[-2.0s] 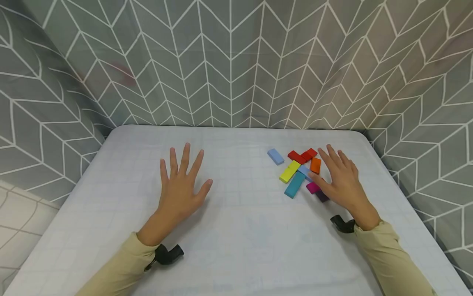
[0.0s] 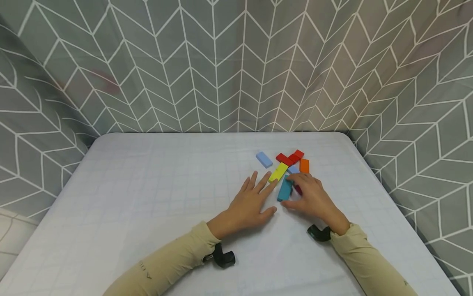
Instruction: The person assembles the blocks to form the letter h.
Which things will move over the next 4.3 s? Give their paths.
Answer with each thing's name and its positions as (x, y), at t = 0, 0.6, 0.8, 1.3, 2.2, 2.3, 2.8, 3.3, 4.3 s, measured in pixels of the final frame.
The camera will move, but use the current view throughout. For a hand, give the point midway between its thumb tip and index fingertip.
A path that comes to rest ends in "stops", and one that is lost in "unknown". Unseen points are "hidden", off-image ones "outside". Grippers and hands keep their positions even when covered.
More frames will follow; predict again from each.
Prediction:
long teal block: (285, 189) (278, 186) (271, 186) (251, 195) (231, 230) stops
left hand: (276, 195) (262, 186) (254, 186) (229, 198) (224, 222) (224, 223) (225, 224) (227, 230) (229, 233)
right hand: (284, 192) (277, 190) (270, 189) (249, 200) (227, 236) (226, 236) (227, 232) (254, 193) (276, 180)

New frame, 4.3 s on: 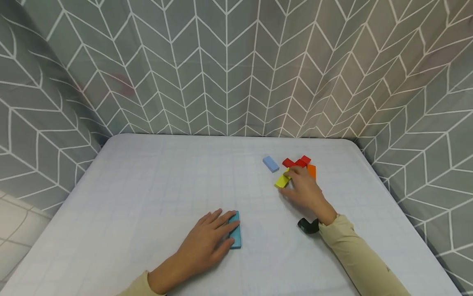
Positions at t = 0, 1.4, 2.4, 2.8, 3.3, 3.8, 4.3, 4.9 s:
long yellow block: (283, 180) (284, 182) (285, 178) (283, 177) (277, 177) (271, 177) (267, 177) (257, 179)
right hand: (283, 184) (283, 185) (285, 183) (282, 182) (276, 182) (271, 179) (266, 178) (255, 180)

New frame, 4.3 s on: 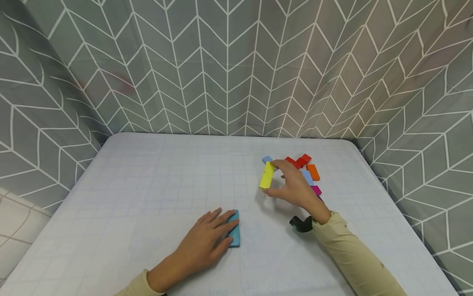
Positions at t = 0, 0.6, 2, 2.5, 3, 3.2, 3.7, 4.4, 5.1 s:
long yellow block: (267, 176) (257, 178) (236, 191) (232, 195) (229, 198) stops
right hand: (266, 178) (255, 180) (235, 193) (230, 197) (227, 200) (226, 201) (225, 201) (241, 186) (271, 165)

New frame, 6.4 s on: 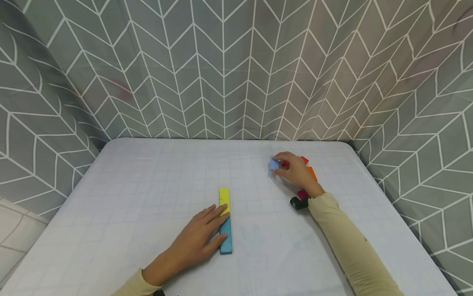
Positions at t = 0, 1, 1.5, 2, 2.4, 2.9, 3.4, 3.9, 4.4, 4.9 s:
light blue block: (273, 164) (275, 159) (271, 158) (264, 158) (256, 161) (243, 165) (235, 171) (228, 176) (224, 180) (223, 181)
right hand: (273, 166) (273, 162) (270, 160) (262, 161) (252, 163) (239, 167) (231, 173) (224, 177) (219, 182) (220, 183)

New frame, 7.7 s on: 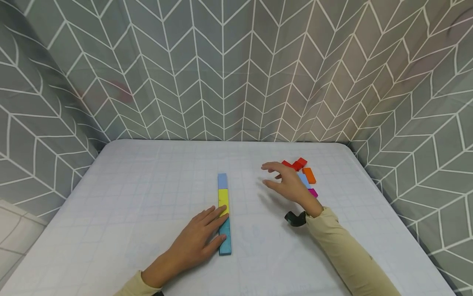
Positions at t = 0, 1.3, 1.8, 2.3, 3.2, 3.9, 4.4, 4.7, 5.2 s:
light blue block: (305, 179) (305, 179) (301, 181) (302, 181) (302, 180) (302, 177) (301, 175) (297, 173) (290, 170)
right hand: (262, 175) (292, 175) (302, 178) (303, 181) (302, 181) (302, 179) (301, 177) (297, 175) (289, 171)

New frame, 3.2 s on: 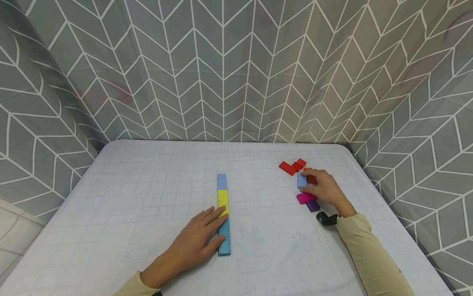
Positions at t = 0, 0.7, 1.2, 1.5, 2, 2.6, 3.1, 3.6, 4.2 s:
light blue block: (302, 180) (301, 178) (300, 176) (297, 173) (290, 170) (279, 165) (268, 162) (257, 160) (245, 160)
right hand: (301, 182) (301, 180) (300, 178) (297, 175) (289, 171) (278, 167) (267, 164) (254, 161) (243, 161)

